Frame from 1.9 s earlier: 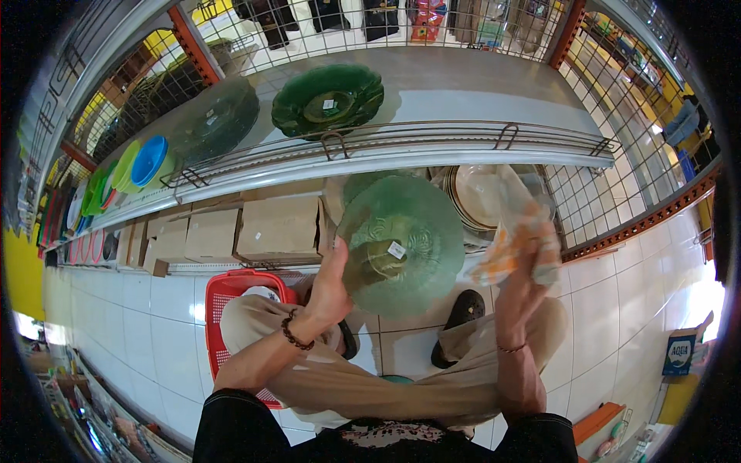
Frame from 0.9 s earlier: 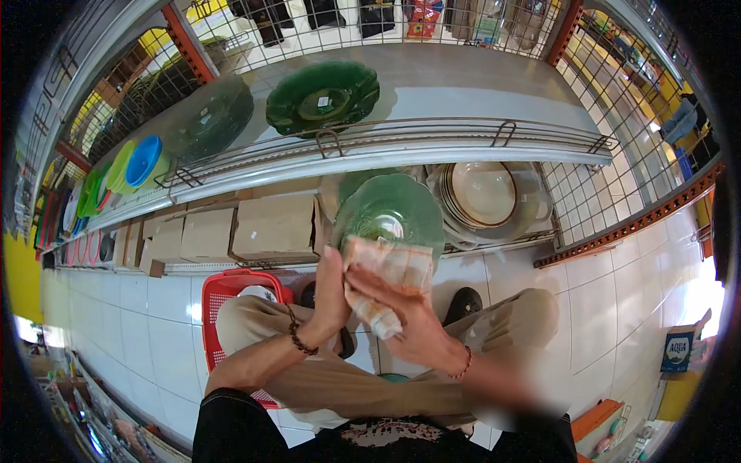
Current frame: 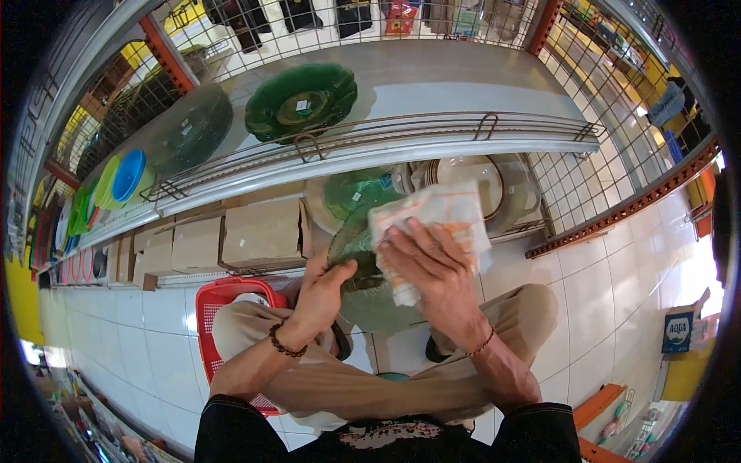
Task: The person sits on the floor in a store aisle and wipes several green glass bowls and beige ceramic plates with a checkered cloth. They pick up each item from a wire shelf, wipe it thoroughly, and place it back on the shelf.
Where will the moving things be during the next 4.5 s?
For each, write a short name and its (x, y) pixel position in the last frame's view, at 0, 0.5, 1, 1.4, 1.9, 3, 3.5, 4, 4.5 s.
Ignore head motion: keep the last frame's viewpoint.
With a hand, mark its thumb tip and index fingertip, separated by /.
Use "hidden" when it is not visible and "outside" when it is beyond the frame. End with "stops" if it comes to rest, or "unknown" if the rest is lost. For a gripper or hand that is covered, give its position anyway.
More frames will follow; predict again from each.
green glass scalloped plate: (376, 272) (360, 230) (357, 227) (362, 237) (380, 251) (355, 217) (365, 220) (408, 315) (370, 253)
white and orange checkered cloth: (431, 235) (421, 305) (387, 295) (424, 246) (456, 226) (396, 286) (394, 282) (387, 243) (431, 263)
left hand: (351, 256)/(361, 236) (315, 235)/(328, 220) (310, 232)/(320, 216) (319, 234)/(328, 217) (344, 245)/(356, 226) (307, 232)/(317, 215) (308, 228)/(338, 217) (367, 294)/(379, 263) (338, 279)/(337, 243)
right hand: (415, 276)/(393, 250) (425, 296)/(412, 270) (402, 317)/(386, 280) (416, 284)/(398, 253) (441, 267)/(441, 221) (398, 321)/(376, 284) (404, 313)/(379, 279) (410, 284)/(385, 265) (424, 309)/(407, 284)

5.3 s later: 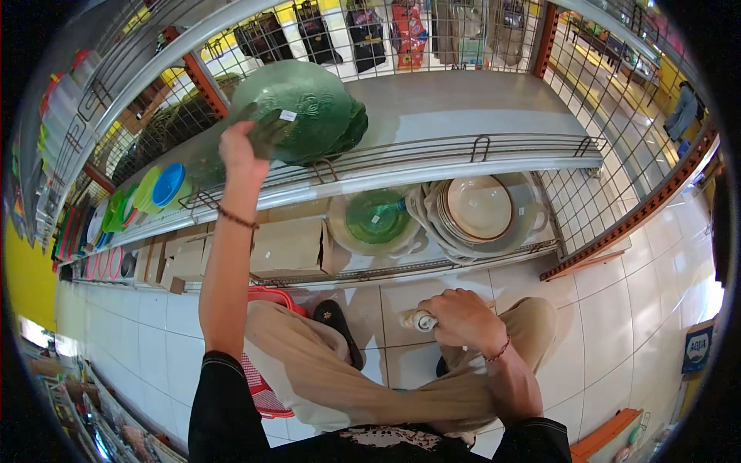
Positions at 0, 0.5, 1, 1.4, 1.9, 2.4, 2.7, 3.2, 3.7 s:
green glass scalloped plate: (294, 111) (317, 121) (324, 128) (316, 130) (318, 128) (307, 127) (313, 130) stops
white and orange checkered cloth: (421, 319) (419, 322) (412, 328) (414, 329) (413, 329) (412, 331) (409, 334) (401, 337) (404, 344)
stack of dark green glass plates: (326, 130) (326, 130) (326, 130) (326, 130) (318, 132) (307, 132) (312, 135) stops
left hand: (250, 121)/(255, 113) (283, 116)/(282, 119) (288, 131)/(273, 131) (384, 120)/(374, 96) (373, 132)/(375, 114) (363, 133)/(366, 117) (382, 139)/(382, 128) (386, 238)/(382, 233) (387, 245)/(382, 241)
right hand: (446, 324)/(427, 314) (432, 327)/(428, 318) (432, 331)/(423, 322) (436, 332)/(416, 321) (430, 331)/(424, 324) (428, 332)/(422, 327) (427, 336)/(425, 329) (417, 339)/(418, 334) (422, 342)/(420, 339)

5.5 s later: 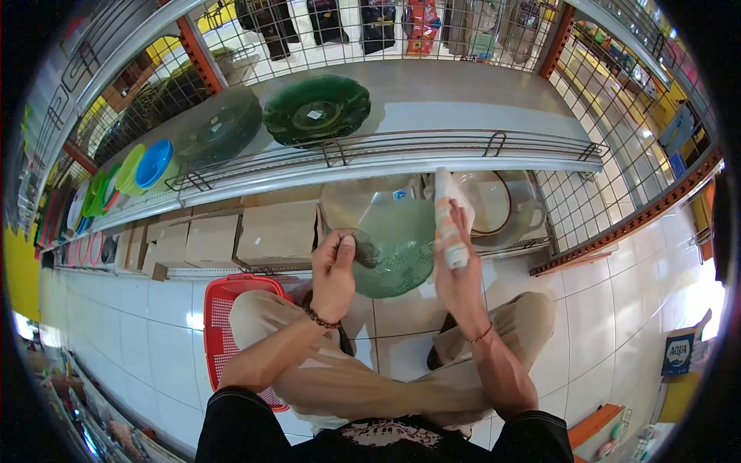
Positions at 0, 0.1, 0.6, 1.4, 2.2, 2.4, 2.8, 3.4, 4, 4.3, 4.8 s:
green glass scalloped plate: (391, 248) (371, 272) (382, 216) (385, 238) (406, 275) (395, 273) (390, 240) (377, 228) (369, 255) (368, 228) (399, 268)
white and orange checkered cloth: (452, 218) (411, 242) (386, 261) (433, 236) (452, 245) (439, 233) (448, 222) (412, 255) (414, 254) (413, 259) (436, 237)
left hand: (351, 237)/(365, 237) (352, 240)/(365, 238) (326, 232)/(339, 226) (340, 243)/(351, 239) (368, 256)/(377, 268) (367, 258)/(375, 270) (336, 244)/(349, 258) (319, 230)/(343, 223) (338, 241)/(358, 239) (303, 225)/(327, 216) (370, 264)/(369, 279)
right hand: (426, 256)/(435, 212) (401, 283)/(394, 241) (385, 303)/(365, 271) (406, 276)/(411, 231) (436, 247)/(431, 228) (409, 277)/(399, 244) (425, 255)/(442, 214) (390, 297)/(383, 266) (388, 304)/(376, 263) (397, 301)/(392, 263) (417, 278)/(414, 233)

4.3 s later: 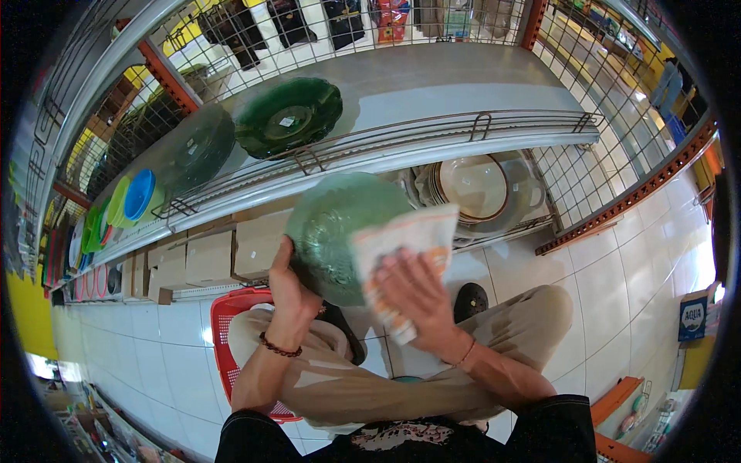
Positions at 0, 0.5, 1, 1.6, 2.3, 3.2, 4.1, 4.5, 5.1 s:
green glass scalloped plate: (350, 237) (387, 283) (379, 251) (366, 231) (367, 239) (393, 242) (390, 237) (386, 266) (362, 238)
white and orange checkered cloth: (405, 260) (427, 235) (444, 255) (384, 283) (426, 251) (388, 295) (395, 284) (439, 244) (380, 295)
left hand: (289, 238)/(313, 225) (360, 272)/(362, 286) (319, 248)/(338, 233) (312, 254)/(349, 241) (302, 251)/(339, 227) (340, 268)/(360, 241) (324, 250)/(371, 245) (334, 255)/(363, 243) (308, 259)/(324, 233)
right hand: (394, 305)/(383, 268) (412, 279)/(402, 234) (425, 292)/(425, 279) (377, 325)/(364, 293) (417, 293)/(401, 260) (388, 297)/(382, 272) (400, 330)/(372, 292) (427, 284)/(412, 250) (393, 323)/(377, 297)

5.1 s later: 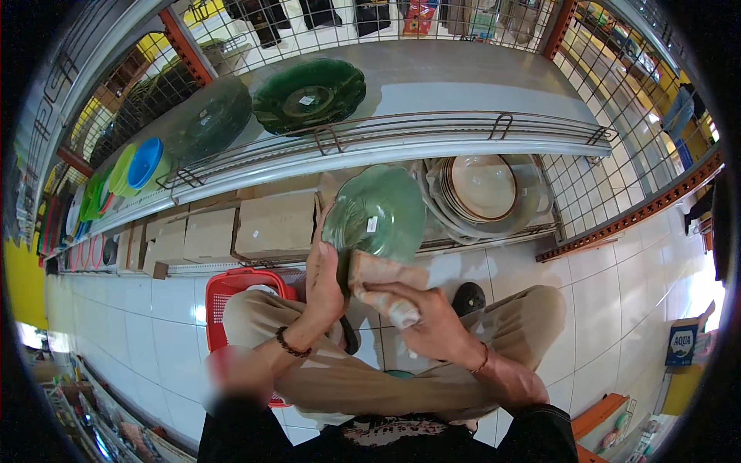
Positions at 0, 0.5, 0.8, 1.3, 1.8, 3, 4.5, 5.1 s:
green glass scalloped plate: (374, 225) (408, 227) (372, 228) (386, 233) (386, 227) (288, 86) (311, 93) (311, 93)
white and orange checkered cloth: (388, 284) (390, 261) (422, 266) (448, 241) (435, 242) (415, 328) (403, 342) (405, 346)
left hand: (318, 240)/(335, 217) (344, 251)/(373, 233) (302, 227)/(341, 211) (321, 235)/(344, 212) (359, 249)/(364, 211) (232, 78)/(248, 75) (301, 79)/(270, 52) (330, 102)/(325, 98)
right hand: (398, 313)/(385, 286) (391, 307)/(376, 273) (440, 309)/(421, 281) (441, 285)/(420, 245) (432, 264)/(428, 238) (435, 332)/(423, 324) (424, 344)/(418, 338) (423, 350)/(418, 341)

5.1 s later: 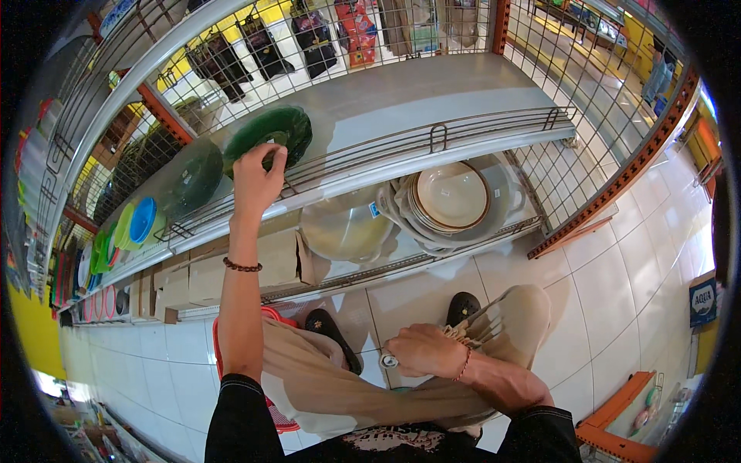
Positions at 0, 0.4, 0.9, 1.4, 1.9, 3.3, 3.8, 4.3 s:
white and orange checkered cloth: (389, 360) (380, 368) (382, 363) (381, 357) (386, 320) (481, 222) (378, 279) (397, 269)
beige ceramic bowl with brown rim: (450, 196) (450, 196) (452, 195) (463, 202) (415, 249) (380, 261) (354, 250) (334, 254)
left hand: (283, 150)/(279, 147) (418, 229)/(422, 220) (442, 229)/(445, 225) (452, 208)/(453, 205) (393, 240)/(389, 237) (344, 253)/(357, 240) (304, 255)/(325, 242) (284, 258)/(303, 245)
right hand: (407, 362)/(403, 354) (396, 367)/(396, 362) (400, 366)/(397, 361) (396, 357)/(396, 352) (419, 331)/(408, 314) (534, 231)/(526, 206) (403, 326)/(369, 298) (420, 308)/(398, 281)

